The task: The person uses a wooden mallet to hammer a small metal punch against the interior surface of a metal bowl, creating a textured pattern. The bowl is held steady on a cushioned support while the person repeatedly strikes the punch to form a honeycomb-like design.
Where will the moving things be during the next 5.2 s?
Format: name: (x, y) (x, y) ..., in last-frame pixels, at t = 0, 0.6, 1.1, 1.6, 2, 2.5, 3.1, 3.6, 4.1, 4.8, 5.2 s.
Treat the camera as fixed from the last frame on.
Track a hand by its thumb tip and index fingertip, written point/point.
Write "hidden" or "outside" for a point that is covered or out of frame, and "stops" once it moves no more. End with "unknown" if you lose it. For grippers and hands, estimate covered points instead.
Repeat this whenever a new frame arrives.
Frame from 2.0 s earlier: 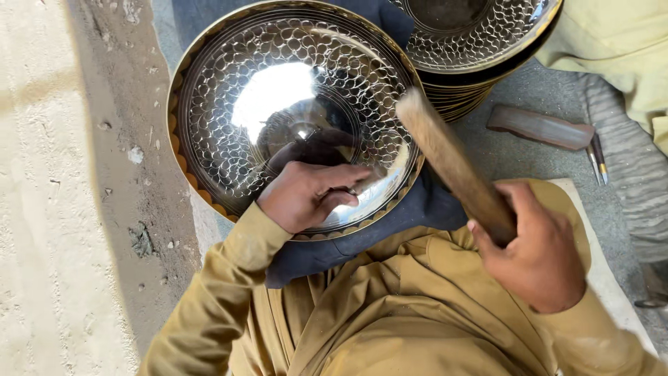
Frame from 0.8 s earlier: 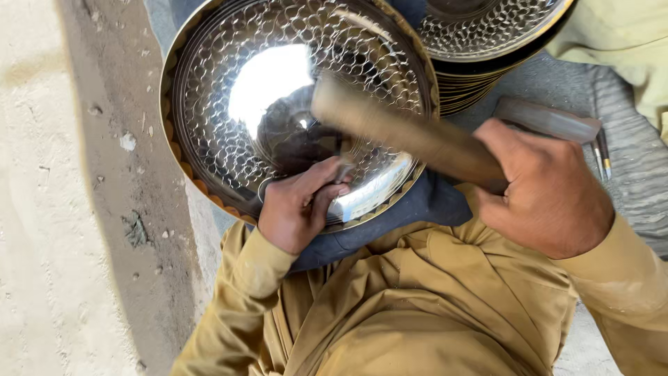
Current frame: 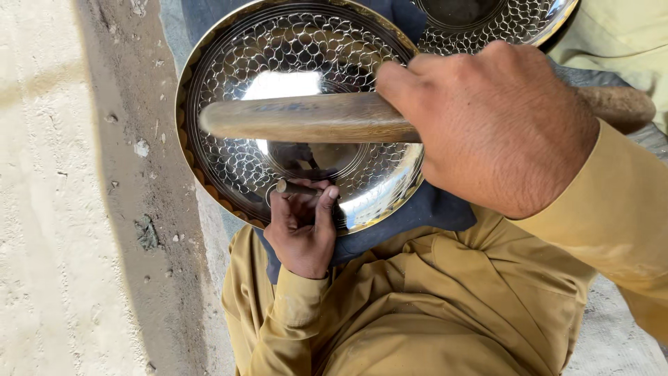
wooden stick mallet: (397, 117) (468, 140) (470, 211) (445, 161) (447, 130) (396, 114) (443, 139) (473, 191) (410, 135) (390, 131) (485, 203)
small metal punch: (297, 189) (336, 161) (383, 181) (327, 172) (309, 183) (287, 197) (320, 157) (366, 171) (306, 171) (300, 171) (391, 182)
left hand: (331, 190)/(310, 191) (341, 183)/(340, 143) (356, 193)/(386, 174) (337, 182)/(335, 160) (325, 192)/(297, 177) (319, 190)/(294, 185) (339, 184)/(329, 142) (334, 184)/(369, 159) (327, 181)/(314, 170) (327, 179)/(309, 172) (365, 196)/(396, 172)
right hand: (442, 134)/(411, 86) (485, 177)/(493, 130) (472, 237)/(484, 213) (473, 185)/(462, 139) (372, 148)/(370, 123) (345, 141)/(339, 100) (472, 166)/(461, 126) (476, 222)/(483, 186) (449, 146)/(432, 116) (411, 121)/(383, 76) (473, 227)/(498, 207)

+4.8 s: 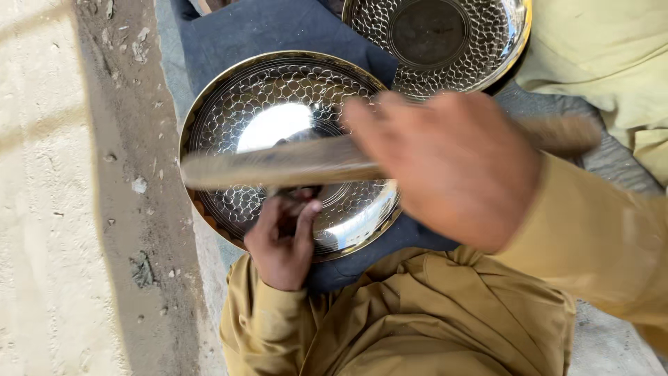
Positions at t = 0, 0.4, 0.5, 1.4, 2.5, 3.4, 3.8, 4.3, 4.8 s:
wooden stick mallet: (371, 155) (468, 218) (448, 241) (479, 255) (444, 143) (487, 204) (462, 179) (454, 240) (361, 173)
small metal punch: (292, 195) (378, 201) (375, 205) (257, 289) (265, 268) (278, 234) (332, 222) (363, 217) (293, 206)
shiny patterned metal bowl with gold rim: (294, 155) (294, 155) (294, 155) (294, 155) (315, 197) (288, 151) stops
left hand: (318, 202)/(300, 195) (355, 216)/(382, 192) (344, 213)/(388, 195) (280, 294)/(273, 286) (289, 279)/(264, 258) (297, 259)/(282, 230) (336, 241)/(337, 204) (334, 228)/(360, 207) (318, 214)/(305, 207)
right hand: (389, 145)/(361, 108) (459, 241)/(480, 221) (459, 255)/(474, 231) (493, 262)/(484, 246) (433, 167)/(442, 138) (447, 238)/(462, 215) (425, 207)/(455, 181) (453, 257)/(476, 226) (413, 187)/(388, 162)

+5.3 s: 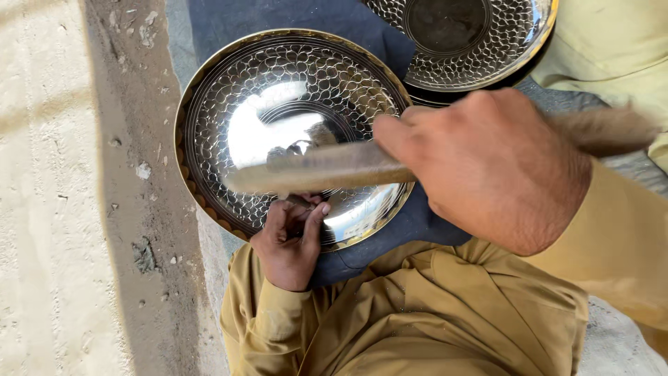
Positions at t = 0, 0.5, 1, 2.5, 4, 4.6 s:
wooden stick mallet: (402, 160) (458, 219) (465, 234) (420, 145) (459, 203) (439, 216)
small metal punch: (297, 202) (349, 187) (379, 208) (283, 202) (331, 187) (347, 202)
left hand: (325, 206)/(308, 202) (347, 208)/(355, 178) (339, 208)/(381, 200) (317, 203)/(297, 197) (335, 211)/(345, 177) (326, 214)/(351, 190)
right hand: (438, 170)/(427, 147) (461, 253)/(474, 223) (449, 258)/(473, 240) (384, 154)/(377, 129) (456, 246)/(474, 211) (448, 245)/(458, 213)

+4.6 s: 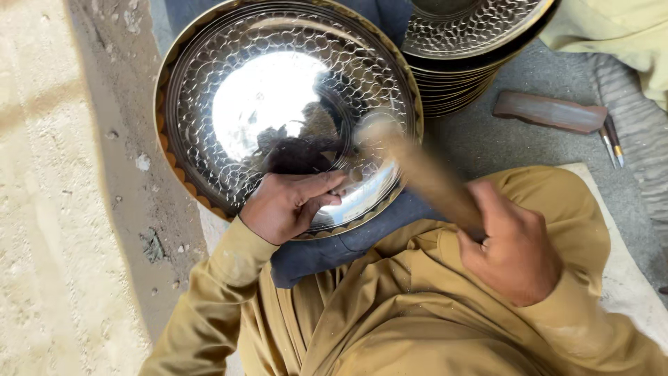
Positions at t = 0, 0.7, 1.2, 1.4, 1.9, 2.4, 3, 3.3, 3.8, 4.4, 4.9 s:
wooden stick mallet: (444, 193) (327, 136) (389, 109) (389, 117) (447, 158) (428, 209) (449, 203) (438, 217) (439, 176) (359, 146) (394, 124)
small metal punch: (344, 184) (269, 207) (279, 197) (284, 194) (328, 180) (363, 192) (359, 192) (374, 196) (330, 175) (277, 194) (315, 164)
left hand: (324, 198)/(347, 172) (309, 203)/(288, 202) (317, 197)/(295, 197) (320, 199)/(299, 188) (334, 198)/(330, 170) (344, 206)/(370, 184) (335, 206)/(366, 180) (328, 194)/(375, 182) (325, 190)/(335, 160) (303, 197)/(284, 191) (324, 186)/(313, 159)
right hand: (455, 223)/(465, 189) (335, 140)/(317, 113) (329, 124)/(323, 89) (346, 129)/(342, 95) (477, 190)/(463, 143) (442, 243)/(453, 214) (447, 238)/(465, 210) (441, 243)/(456, 218) (451, 213)/(456, 179) (331, 148)/(327, 121) (445, 140)/(415, 98)

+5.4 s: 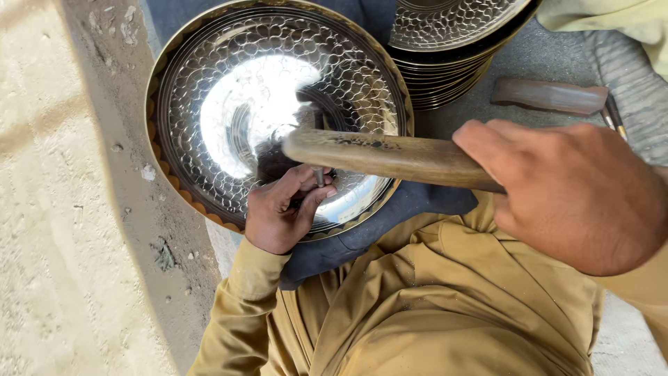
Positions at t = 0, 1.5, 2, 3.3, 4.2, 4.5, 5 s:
wooden stick mallet: (454, 164) (442, 148) (458, 183) (482, 217) (453, 213) (487, 265) (581, 306)
small metal punch: (319, 176) (320, 184) (347, 178) (379, 197) (361, 192) (294, 228) (431, 294)
left hand: (327, 188)/(319, 161) (331, 193)/(318, 166) (343, 197)/(346, 164) (334, 199)/(378, 182) (321, 201)/(362, 182) (295, 256)/(294, 227) (417, 295)/(415, 282)
right hand: (498, 202)/(483, 154) (483, 166)/(441, 121) (492, 219)/(481, 164) (453, 228)/(477, 222) (447, 236)/(464, 213) (490, 296)/(492, 259) (429, 311)/(417, 272)

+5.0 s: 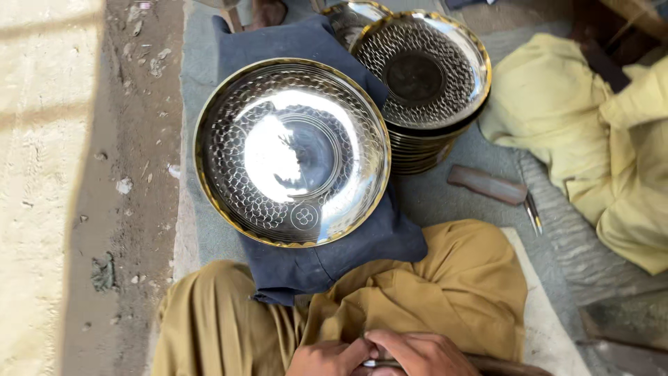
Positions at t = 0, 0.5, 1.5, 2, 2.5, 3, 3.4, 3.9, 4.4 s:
wooden stick mallet: (496, 368) hidden hidden hidden (518, 290) (448, 177) (443, 185) (447, 218) (447, 233)
small metal punch: (378, 362) (279, 340) (274, 234) (291, 241) (363, 194) (363, 187) (355, 184) (373, 192) (375, 192)
shiny patterned metal bowl with gold rim: (292, 153) (292, 153) (336, 177) (323, 153) stops
left hand: (366, 362)/(366, 349) (307, 350)/(293, 331) (291, 241)/(284, 231) (309, 265)/(300, 252) (368, 214)/(369, 179) (360, 202)/(363, 174) (358, 202)/(354, 175) (358, 208)/(376, 184) (364, 205)/(389, 180)
right hand: (381, 364)/(375, 329) (397, 289)/(405, 261) (425, 175)/(429, 175) (450, 319)/(457, 315) (499, 302)/(518, 276) (464, 209)/(460, 177) (471, 205)/(465, 173) (448, 248)/(457, 226) (427, 252)/(444, 246)

